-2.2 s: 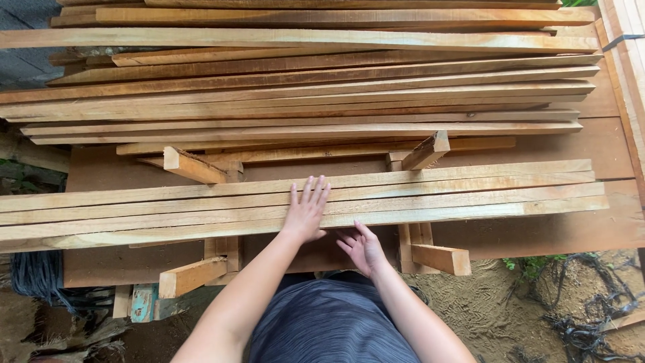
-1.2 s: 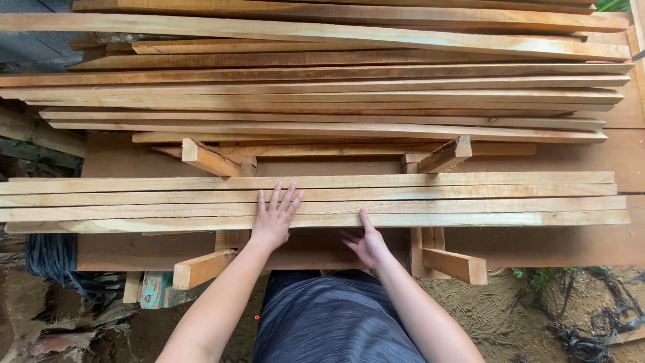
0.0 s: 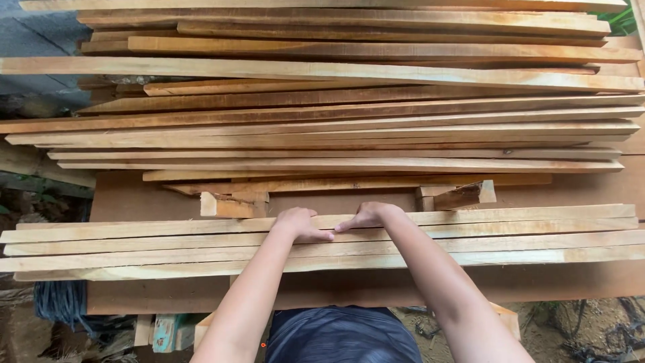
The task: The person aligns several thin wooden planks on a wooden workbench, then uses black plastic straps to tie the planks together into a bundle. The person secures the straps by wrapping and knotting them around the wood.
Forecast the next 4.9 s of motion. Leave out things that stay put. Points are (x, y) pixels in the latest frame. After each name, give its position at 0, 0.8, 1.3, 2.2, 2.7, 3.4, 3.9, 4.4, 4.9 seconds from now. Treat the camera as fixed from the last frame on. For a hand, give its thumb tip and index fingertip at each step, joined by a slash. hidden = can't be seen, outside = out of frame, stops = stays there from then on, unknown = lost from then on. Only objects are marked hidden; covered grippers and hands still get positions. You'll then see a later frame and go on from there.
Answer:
bundle of pale thin wooden planks: (324, 243) (324, 260) (322, 260) (320, 256) (320, 256) (323, 258) (325, 257) (327, 255) (330, 253)
left hand: (334, 243)/(312, 220) (333, 255)/(316, 231) (333, 253)/(313, 229) (336, 247)/(314, 224) (336, 249)/(315, 225) (334, 251)/(316, 229) (338, 252)/(319, 229) (341, 248)/(315, 226) (324, 294)/(322, 222)
right hand: (337, 235)/(360, 225) (335, 232)/(355, 235) (343, 231)/(358, 234) (344, 226)/(355, 230) (338, 225)/(347, 230) (336, 227)/(348, 236) (335, 228)/(346, 234) (339, 221)/(350, 226) (365, 291)/(361, 225)

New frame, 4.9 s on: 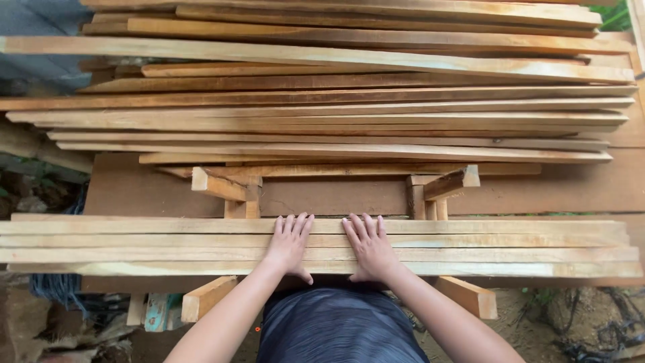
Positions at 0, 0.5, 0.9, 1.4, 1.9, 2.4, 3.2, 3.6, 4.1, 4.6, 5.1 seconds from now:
bundle of pale thin wooden planks: (315, 246) (319, 248) (316, 243) (316, 232) (320, 232) (320, 235) (316, 232) (321, 224) (341, 226) (342, 224) (324, 229)
left hand: (308, 285)/(309, 215) (311, 291)/(300, 242) (274, 260)/(274, 266) (266, 233)/(273, 238) (344, 271)/(328, 234) (340, 267)/(332, 212) (346, 258)/(336, 207) (351, 259)/(336, 209) (237, 256)/(210, 228) (186, 248)/(202, 263) (166, 253)/(192, 260)
right hand: (348, 283)/(346, 219) (354, 285)/(362, 249) (424, 249)/(404, 251) (418, 231)/(405, 233) (373, 256)/(375, 251) (355, 228)/(387, 198) (337, 204)/(358, 207) (343, 195)/(354, 193) (255, 252)/(255, 220) (175, 236)/(188, 200) (159, 239)/(194, 222)

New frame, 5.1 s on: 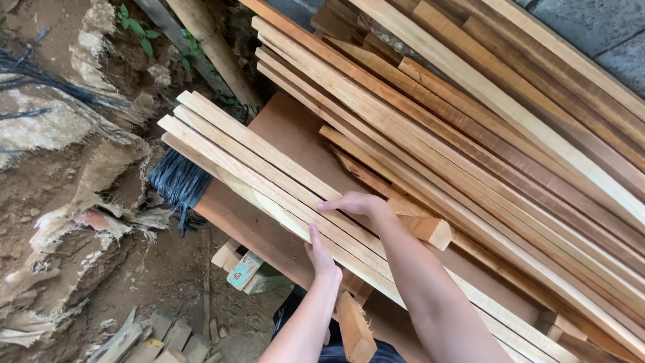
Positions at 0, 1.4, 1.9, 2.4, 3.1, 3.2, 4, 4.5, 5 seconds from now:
bundle of pale thin wooden planks: (428, 287) (452, 286) stops
black plastic strap: hidden hidden (215, 180) (221, 193) (231, 221) (232, 229) (364, 196) (354, 196) (372, 279)
left hand: (312, 225)/(309, 236) (240, 219)/(232, 204) (196, 189)/(195, 182) (200, 191)/(196, 181) (219, 194)/(212, 189) (238, 202)/(240, 204) (302, 238)/(314, 237) (306, 223)/(320, 213) (309, 218)/(332, 211)
right hand: (318, 210)/(333, 205) (236, 220)/(239, 206) (210, 180)/(221, 185) (222, 186)/(230, 188) (228, 247)/(227, 248) (231, 253)/(230, 250) (355, 189)/(353, 189) (355, 198)/(353, 195) (347, 186)/(344, 196)

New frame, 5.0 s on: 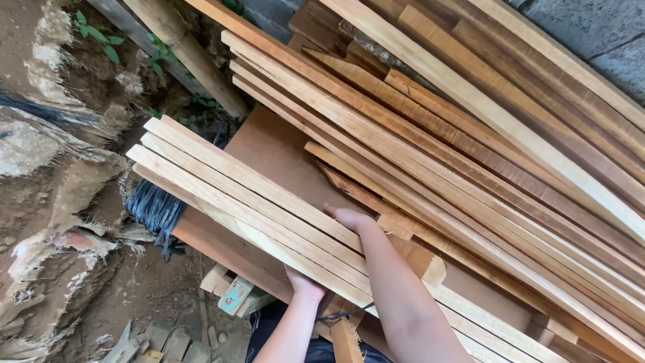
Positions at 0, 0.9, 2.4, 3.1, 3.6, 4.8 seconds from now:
black plastic strap: (353, 309) (354, 311) (351, 334) (388, 317) (384, 273) (375, 196)
left hand: (282, 248)/(308, 236) (291, 244)/(309, 237) (313, 299)/(324, 287) (334, 298)/(342, 298) (350, 274)/(355, 277) (379, 258)/(378, 249)
right hand: (324, 206)/(323, 215) (336, 213)/(339, 215) (376, 261)/(383, 243) (385, 263)/(390, 253) (383, 222)/(366, 220) (368, 212)/(362, 212)

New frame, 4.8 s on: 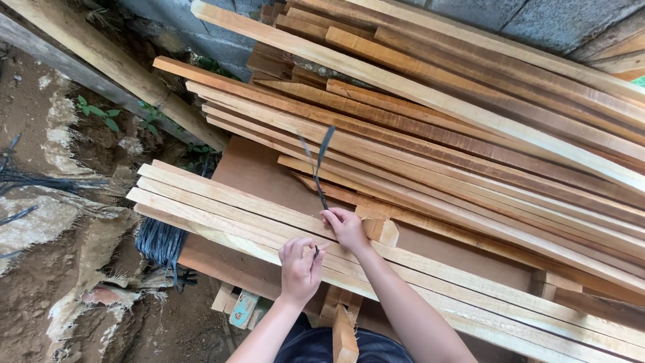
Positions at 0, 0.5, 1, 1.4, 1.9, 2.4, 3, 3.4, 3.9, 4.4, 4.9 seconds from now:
black plastic strap: (321, 197) (320, 230) (324, 229) (325, 232) (322, 231) (325, 227) (332, 229) (331, 225) (328, 226) (325, 226) (322, 230)
left hand: (324, 249)/(325, 242) (332, 206)/(326, 204) (332, 206)/(323, 216) (317, 217)/(315, 217) (328, 226)/(319, 218) (333, 230)/(327, 220) (331, 240)/(332, 233) (335, 214)/(340, 209) (335, 205)/(332, 207) (327, 221)/(324, 225) (326, 230)/(324, 226)
right hand: (326, 214)/(321, 214) (326, 220)/(322, 219) (330, 213)/(327, 219) (329, 214)/(323, 215) (328, 212)/(327, 214) (328, 212)/(326, 215) (329, 209)/(328, 209) (331, 217)/(328, 215) (334, 210)/(329, 211) (332, 214)/(334, 211) (336, 225)/(329, 222)

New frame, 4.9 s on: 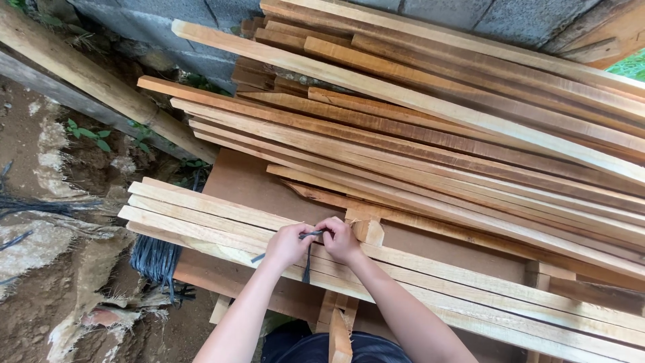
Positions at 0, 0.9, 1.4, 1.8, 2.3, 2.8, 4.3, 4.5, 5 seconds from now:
left hand: (315, 238)/(313, 235) (311, 236)/(313, 237) (315, 229)/(309, 243) (308, 244)/(307, 258) (306, 234)/(310, 238) (310, 241)/(308, 249) (292, 223)/(290, 239) (312, 239)/(307, 257) (304, 232)/(298, 229)
right hand: (326, 232)/(319, 230) (314, 244)/(308, 232) (321, 215)/(320, 220) (315, 208)/(315, 218) (316, 207)/(312, 217) (317, 214)/(312, 220) (318, 210)/(314, 212) stops

